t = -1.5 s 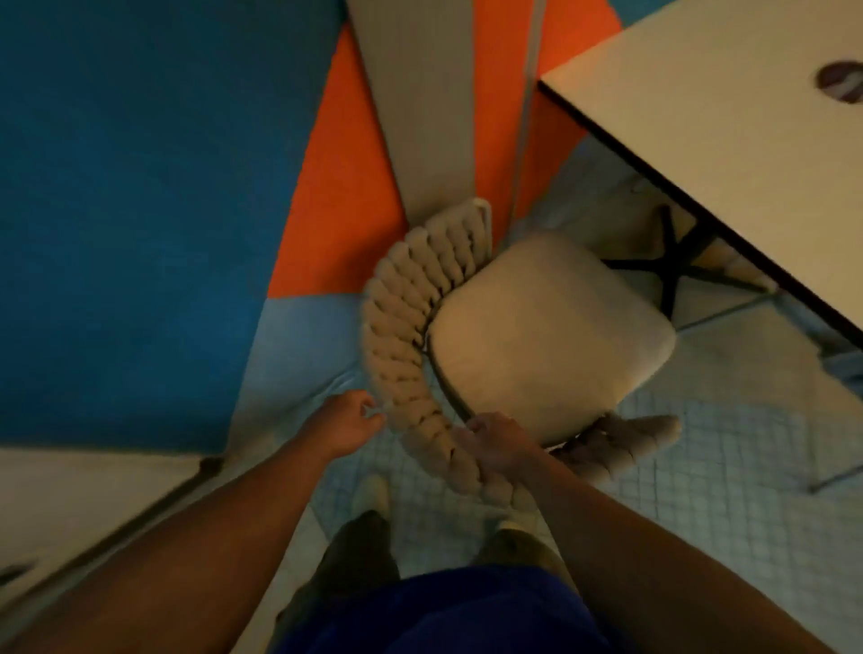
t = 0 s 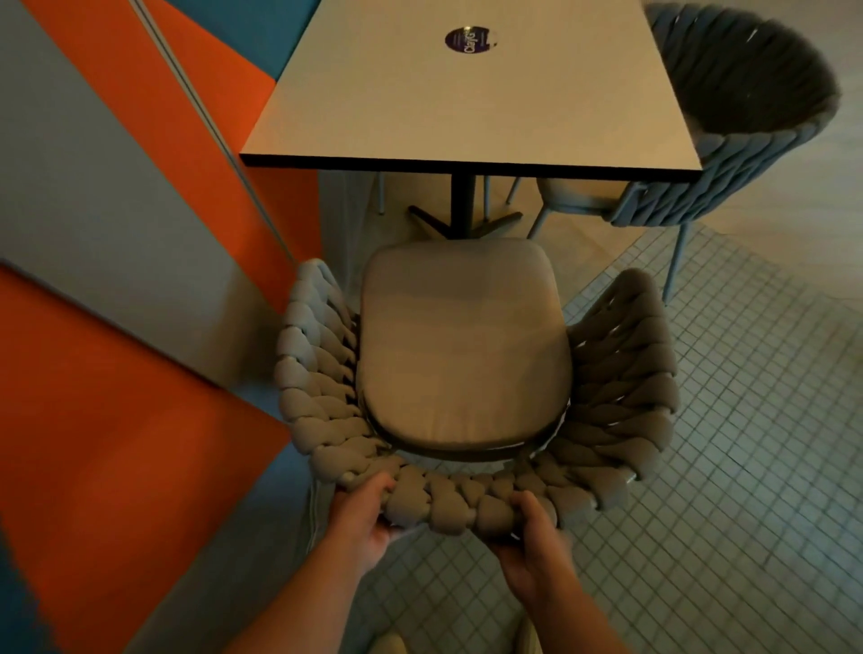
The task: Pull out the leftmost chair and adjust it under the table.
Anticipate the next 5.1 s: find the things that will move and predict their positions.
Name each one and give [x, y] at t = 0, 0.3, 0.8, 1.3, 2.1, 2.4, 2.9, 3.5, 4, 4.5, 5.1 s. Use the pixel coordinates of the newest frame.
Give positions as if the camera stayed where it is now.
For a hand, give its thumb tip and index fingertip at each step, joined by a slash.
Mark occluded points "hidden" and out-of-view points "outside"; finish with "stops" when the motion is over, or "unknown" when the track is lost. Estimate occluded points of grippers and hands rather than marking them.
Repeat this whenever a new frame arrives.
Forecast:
gray woven-back chair: [468, 384] [497, 344] [474, 307] [477, 302] [476, 317] [474, 308] stops
left hand: [398, 486]/[390, 456] [427, 433]/[421, 415] [402, 379]/[397, 370] [448, 394]/[416, 396] [447, 445]/[406, 416] [443, 432]/[399, 407] [443, 435]/[399, 412] [451, 433]/[406, 408] [444, 435]/[399, 407] [449, 431]/[402, 407] [452, 430]/[426, 405]
right hand: [506, 494]/[507, 496] [525, 445]/[528, 449] [496, 393]/[486, 418] [498, 385]/[525, 404] [497, 447]/[540, 432] [493, 432]/[541, 419] [492, 441]/[540, 431] [500, 433]/[549, 422] [499, 433]/[546, 424] [499, 433]/[545, 423] [503, 424]/[537, 421]

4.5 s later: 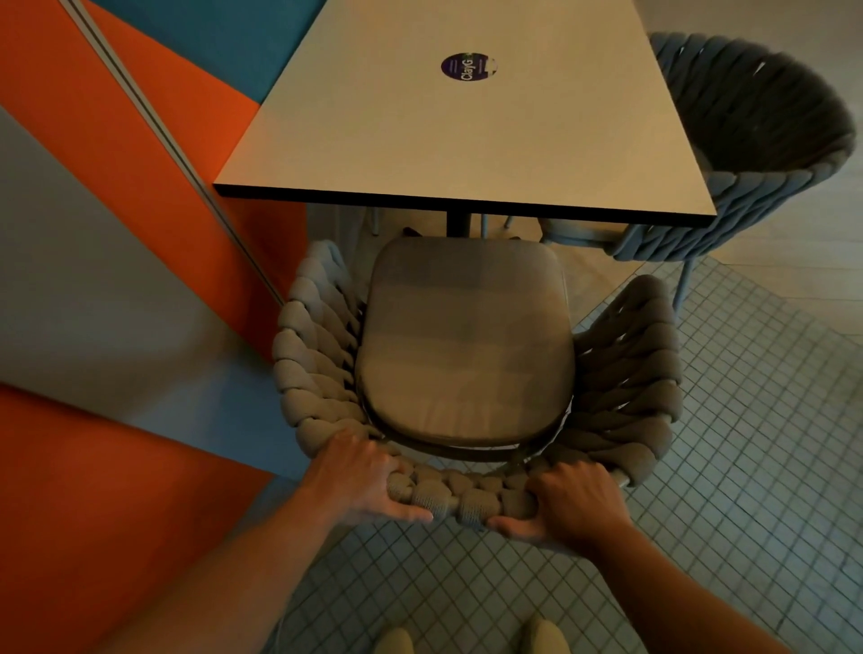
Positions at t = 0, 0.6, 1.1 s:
left hand: [432, 518]/[381, 478] [434, 523]/[407, 480] [381, 573]/[375, 525]
right hand: [489, 526]/[542, 503] [494, 515]/[534, 504] [497, 558]/[520, 521]

